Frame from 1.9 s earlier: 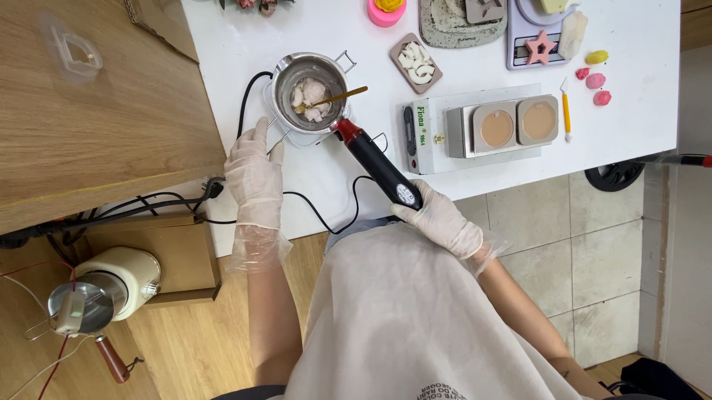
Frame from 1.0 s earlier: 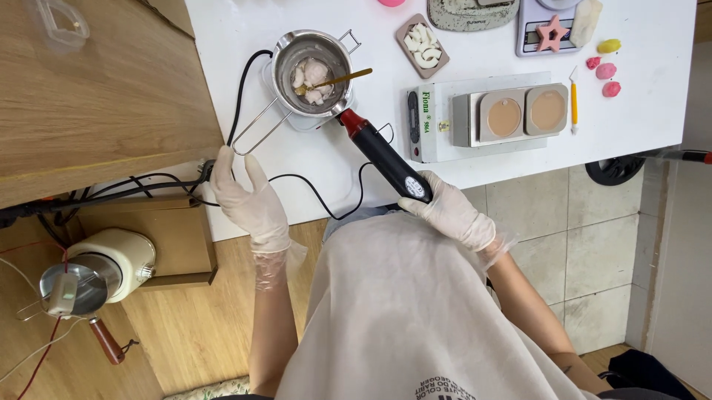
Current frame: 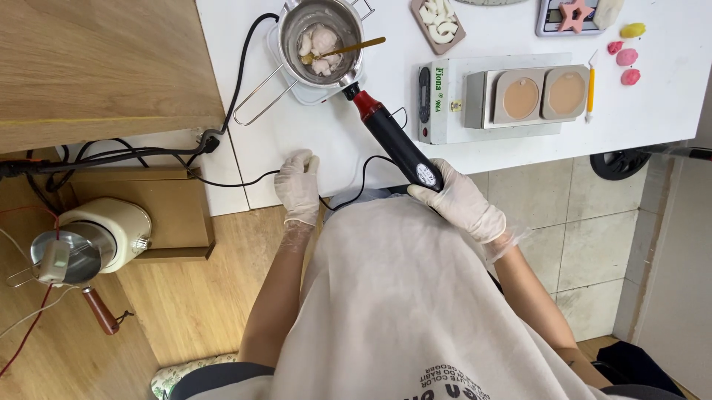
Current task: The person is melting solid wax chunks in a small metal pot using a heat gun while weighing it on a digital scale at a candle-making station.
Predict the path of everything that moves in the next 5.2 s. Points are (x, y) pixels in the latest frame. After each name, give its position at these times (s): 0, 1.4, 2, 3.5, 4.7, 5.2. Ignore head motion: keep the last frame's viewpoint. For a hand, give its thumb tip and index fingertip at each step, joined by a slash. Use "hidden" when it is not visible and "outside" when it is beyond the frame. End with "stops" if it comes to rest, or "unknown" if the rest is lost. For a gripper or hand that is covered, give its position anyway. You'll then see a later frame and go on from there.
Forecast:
left hand: (315, 160)/(308, 155) (318, 159)/(311, 151) (320, 162)/(318, 160) (290, 146)/(281, 150) (296, 122)/(274, 96) (326, 133)/(307, 120)

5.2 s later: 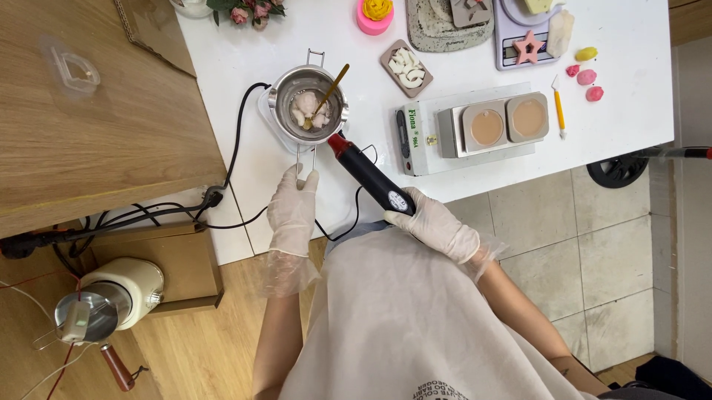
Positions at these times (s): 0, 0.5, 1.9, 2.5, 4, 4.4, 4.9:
black and red heat gun: (372, 176) (379, 168) (392, 158) (392, 155) (411, 141) (398, 121) (395, 105)
left hand: (315, 176)/(298, 167) (315, 175)/(327, 175) (234, 142)/(242, 127) (231, 107)/(242, 97) (230, 106)/(241, 96) (227, 96)/(237, 90) (229, 92)/(236, 91)
right hand: (387, 217)/(399, 198) (393, 210)/(403, 194) (411, 199)/(421, 178) (411, 195)/(423, 175) (425, 176)/(439, 166) (413, 159)/(422, 147) (408, 146)/(426, 132)

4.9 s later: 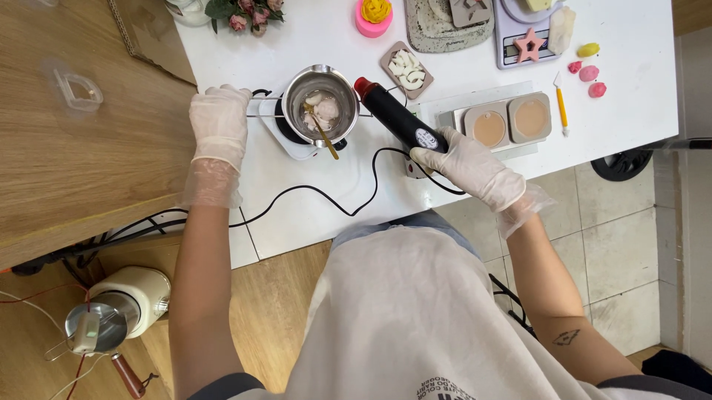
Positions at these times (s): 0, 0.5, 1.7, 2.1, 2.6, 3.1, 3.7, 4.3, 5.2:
black and red heat gun: (399, 116) (386, 115) (359, 167) (363, 185) (369, 185) (363, 183) (377, 181) (374, 180) (375, 173)
small steel melting pot with wire handle: (320, 106) (320, 105) (334, 95) (315, 104) stops
left hand: (233, 105)/(239, 103) (239, 123)/(247, 118) (342, 170)/(353, 170) (351, 173)/(364, 170) (355, 173)/(368, 162) (358, 172)/(371, 161) (360, 170)/(362, 159) (360, 172)/(362, 161) (363, 168)/(367, 162)
right hand: (413, 157)/(430, 141) (399, 154)/(417, 141) (376, 205)/(398, 181) (378, 223)/(401, 200) (381, 222)/(404, 204) (376, 219)/(397, 202) (390, 219)/(410, 199) (386, 219)/(408, 198) (387, 209)/(407, 192)

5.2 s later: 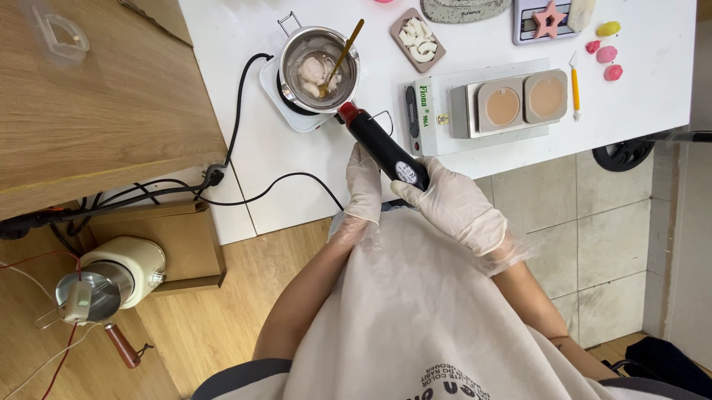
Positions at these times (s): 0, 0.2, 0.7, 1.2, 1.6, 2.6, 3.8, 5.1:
black and red heat gun: (383, 148) (383, 147) (379, 150) (370, 161) (381, 151) (385, 124) (375, 90) (352, 95)
small steel melting pot with wire handle: (319, 70) (320, 69) (319, 70) (319, 69) (317, 71) (317, 72) (329, 78) (328, 86)
left hand: (368, 145)/(372, 139) (367, 143)/(371, 136) (368, 146)/(374, 139) (372, 148)/(378, 138) (368, 147)/(373, 139) (351, 146)/(363, 146) (320, 153)/(339, 152) unknown
right hand: (393, 186)/(414, 171) (394, 185)/(416, 170) (391, 188)/(415, 171) (385, 197)/(408, 177) (391, 190)/(413, 172) (407, 160)/(416, 149) (397, 118)/(404, 123) (393, 125)/(383, 123)

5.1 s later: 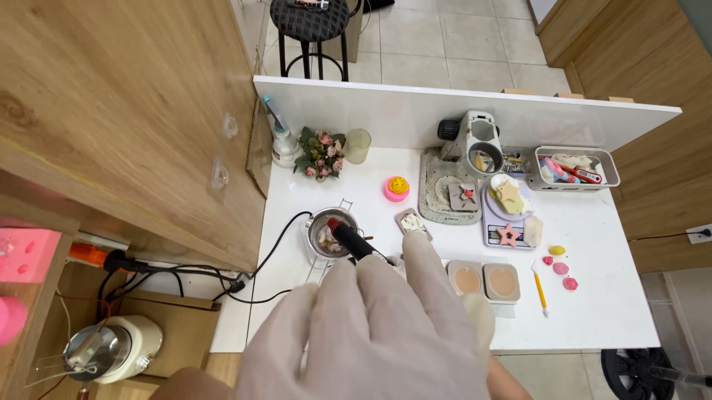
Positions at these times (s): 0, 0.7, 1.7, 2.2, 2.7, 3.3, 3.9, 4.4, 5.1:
black and red heat gun: (352, 240) (356, 251) (356, 247) (358, 248) (365, 249) (369, 251) (381, 246) (381, 243) (369, 240)
right hand: (375, 263)/(371, 265) (371, 264)/(373, 275) (373, 257)/(371, 270) (378, 258)/(376, 272) (377, 254)/(370, 270) (382, 250)/(369, 268) (398, 244)/(382, 263) (398, 239)/(380, 261) (388, 237)/(365, 259)

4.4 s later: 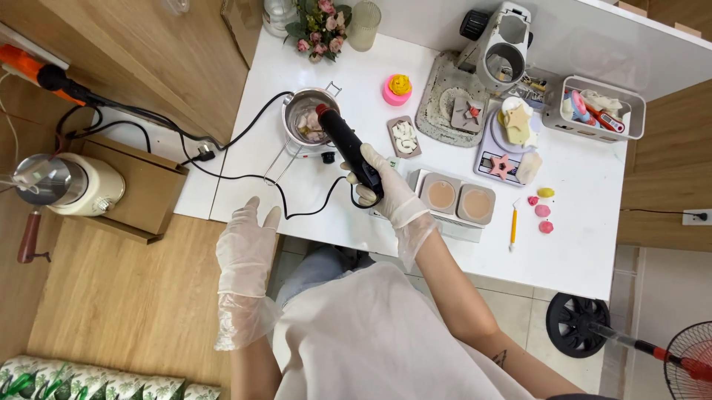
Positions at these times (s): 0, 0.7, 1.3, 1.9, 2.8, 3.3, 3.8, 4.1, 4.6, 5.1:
black and red heat gun: (349, 148) (337, 141) (334, 140) (344, 138) (344, 143) (346, 142) (342, 148) (341, 148) (341, 146) (341, 142)
left hand: (277, 212)/(254, 201) (305, 184)/(282, 160) (305, 183)/(285, 165) (301, 187)/(282, 172) (300, 190)/(280, 176) (300, 192)/(281, 178) (287, 185)/(276, 166) (272, 173)/(265, 156) (267, 166)/(259, 147) (265, 163)/(257, 146)
right hand: (368, 146)/(345, 168) (357, 141)/(328, 162) (355, 136)/(329, 159) (365, 136)/(335, 159) (363, 139)/(334, 162) (366, 138)/(339, 160) (361, 146)/(335, 169) (361, 148)/(333, 171) (362, 145)/(335, 168) (362, 141)/(335, 165)

